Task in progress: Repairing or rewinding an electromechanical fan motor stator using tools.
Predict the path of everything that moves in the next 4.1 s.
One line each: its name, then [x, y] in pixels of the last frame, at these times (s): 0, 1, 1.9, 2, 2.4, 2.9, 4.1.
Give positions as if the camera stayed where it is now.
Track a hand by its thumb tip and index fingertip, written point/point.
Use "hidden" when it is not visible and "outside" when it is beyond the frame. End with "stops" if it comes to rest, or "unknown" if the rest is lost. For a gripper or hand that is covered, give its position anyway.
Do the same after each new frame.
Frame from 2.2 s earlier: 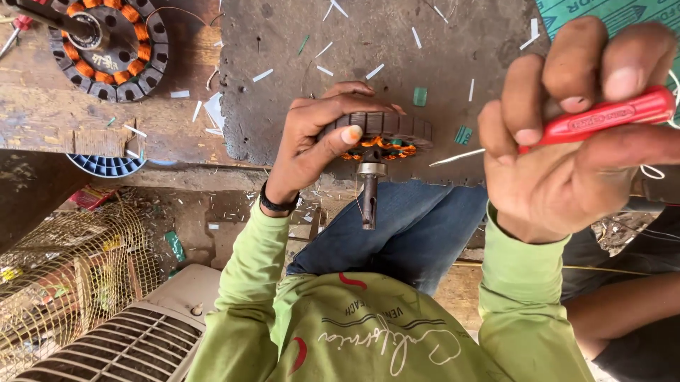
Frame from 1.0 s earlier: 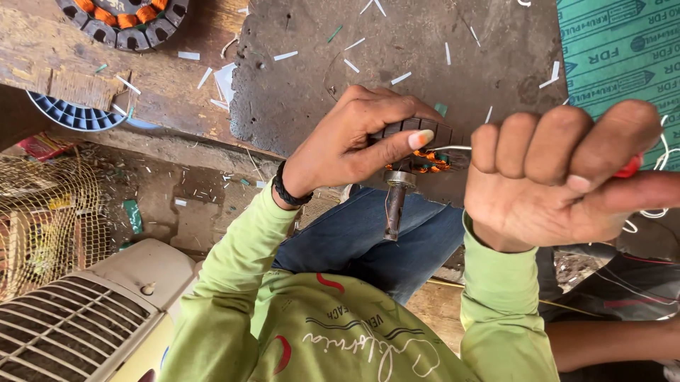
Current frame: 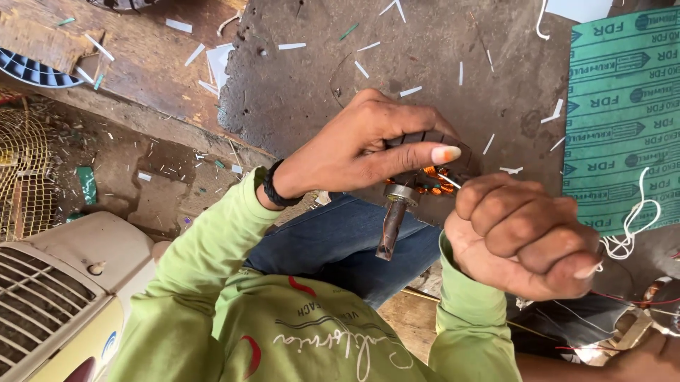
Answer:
red-handled screwdriver: [499, 207] [560, 220] [501, 181] [508, 185] [559, 210] [516, 192] hidden
left hand: [447, 160]/[451, 149] [437, 160]/[436, 147] [441, 167]/[444, 136] [442, 168]/[446, 138] [451, 154]/[445, 140] [444, 168]/[442, 140] [450, 157]/[448, 143]
right hand: [604, 259]/[536, 253] outside/[578, 243] [496, 214]/[495, 205] [510, 212]/[502, 201] [606, 259]/[555, 229] [509, 223]/[509, 218] [540, 252]/[602, 220]

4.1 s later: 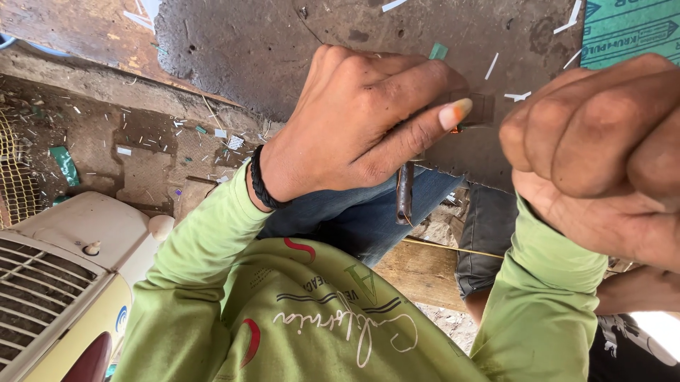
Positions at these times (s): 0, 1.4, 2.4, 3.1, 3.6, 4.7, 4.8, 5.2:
fan motor stator with copper coils and shaft: [420, 115] [411, 111] [415, 110] [405, 131] stops
red-handled screwdriver: hidden [614, 171] [545, 171] [528, 192] [530, 198] [529, 200] [530, 201] [535, 200]
left hand: [456, 115]/[452, 95] [440, 106]/[443, 89] [427, 119]/[425, 86] [425, 151]/[420, 117] [428, 154]/[427, 121] [426, 149]/[427, 113] stops
right hand: [579, 238]/[656, 187] outside/[591, 193] outside/[604, 221] outside/[587, 247] [672, 298]/[583, 265] [673, 300]/[587, 259] [676, 302]/[589, 262] [672, 315]/[577, 265]

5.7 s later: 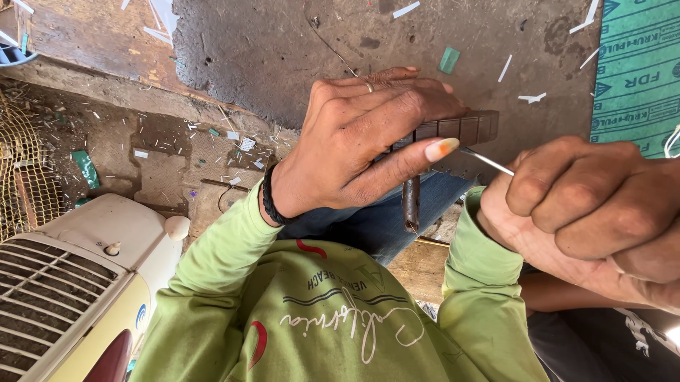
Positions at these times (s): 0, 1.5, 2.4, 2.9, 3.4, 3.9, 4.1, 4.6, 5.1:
fan motor stator with copper coils and shaft: [428, 133] [431, 124] [455, 112] [456, 102] [433, 92] [445, 96] [457, 97] [484, 103] [482, 114]
red-handled screwdriver: [558, 195] [558, 181] [642, 149] outside outside outside stops
small green insulation paper piece: hidden hidden hidden [550, 123] [550, 123] [550, 123] [548, 131] [543, 150] [539, 166]
left hand: [448, 149]/[444, 112] [447, 136]/[445, 103] [437, 124]/[444, 87] [439, 109]/[440, 71] [412, 83]/[417, 46] [422, 82]/[433, 41] [440, 84]/[457, 57] [526, 75]/[491, 68] [533, 108]/[503, 94]
right hand: outside/[629, 264] outside/[604, 224] outside/[602, 165] [633, 233]/[543, 182] outside/[613, 153] [507, 82]/[515, 67] [513, 129]/[498, 102] [485, 174]/[482, 158] [505, 144]/[509, 146]

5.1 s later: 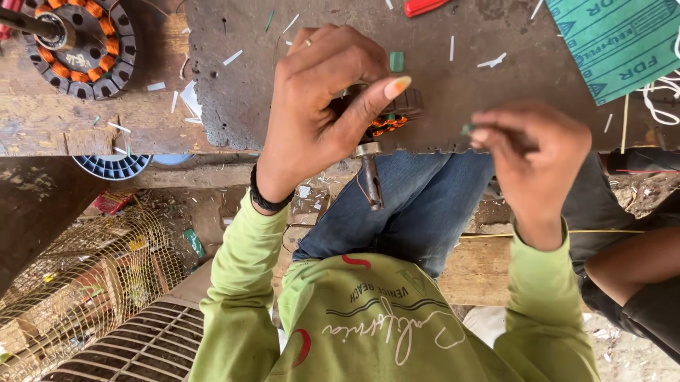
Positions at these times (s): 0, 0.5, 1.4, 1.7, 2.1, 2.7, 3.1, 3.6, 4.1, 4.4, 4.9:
fan motor stator with copper coils and shaft: [367, 108] [363, 132] [365, 125] [369, 125] [371, 123] [374, 115] [372, 113] [367, 114] [368, 114] [369, 110] [366, 115]
small green insulation paper piece: [467, 131] [397, 80] [393, 76] [394, 72] [393, 62] [401, 64] [395, 67] [384, 72] [385, 71] [384, 67] [378, 69]
left hand: [404, 87]/[377, 87] [395, 90]/[387, 78] [389, 71]/[381, 70] [388, 72]/[381, 69] [391, 71]/[387, 67] [399, 63]/[391, 59] [397, 66]/[388, 61] [392, 63]/[382, 63] [397, 68]/[388, 61] [393, 59]/[384, 55] [392, 61]/[382, 59]
right hand: [474, 121]/[476, 121] [414, 78]/[419, 57] [403, 75]/[406, 69] [400, 69]/[409, 62] [405, 61]/[418, 49] [407, 52]/[427, 38] [397, 69]/[426, 49] [404, 55]/[414, 51] [397, 61]/[410, 38] [400, 54]/[407, 28] [392, 58]/[404, 42]

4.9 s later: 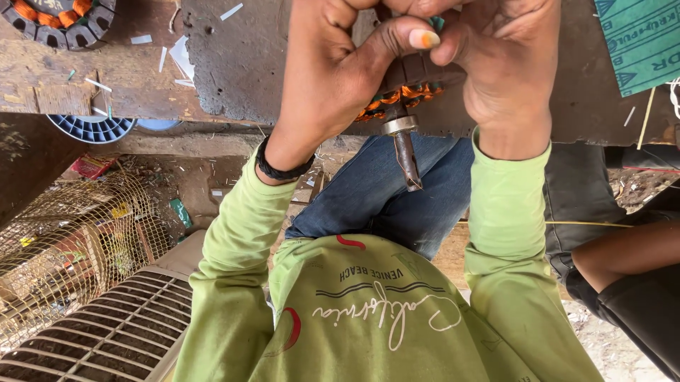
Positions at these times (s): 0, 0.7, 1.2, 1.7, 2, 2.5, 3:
fan motor stator with copper coils and shaft: [393, 87] [387, 92] [371, 91] [372, 80] [380, 85] [385, 94] [387, 99]
small green insulation paper piece: [437, 23] [437, 30] [450, 6] outside [490, 38] [435, 97] [426, 102]
left hand: [429, 25]/[418, 22] [435, 32]/[416, 35] outside [378, 56]/[395, 34] [391, 80]/[396, 47] [391, 93]/[405, 58] [393, 105]/[405, 66]
right hand: [425, 23]/[441, 5] [422, 68]/[442, 7] [433, 23]/[447, 3] outside [492, 27]/[495, 5] [445, 85]/[450, 79] [428, 96]/[441, 92]

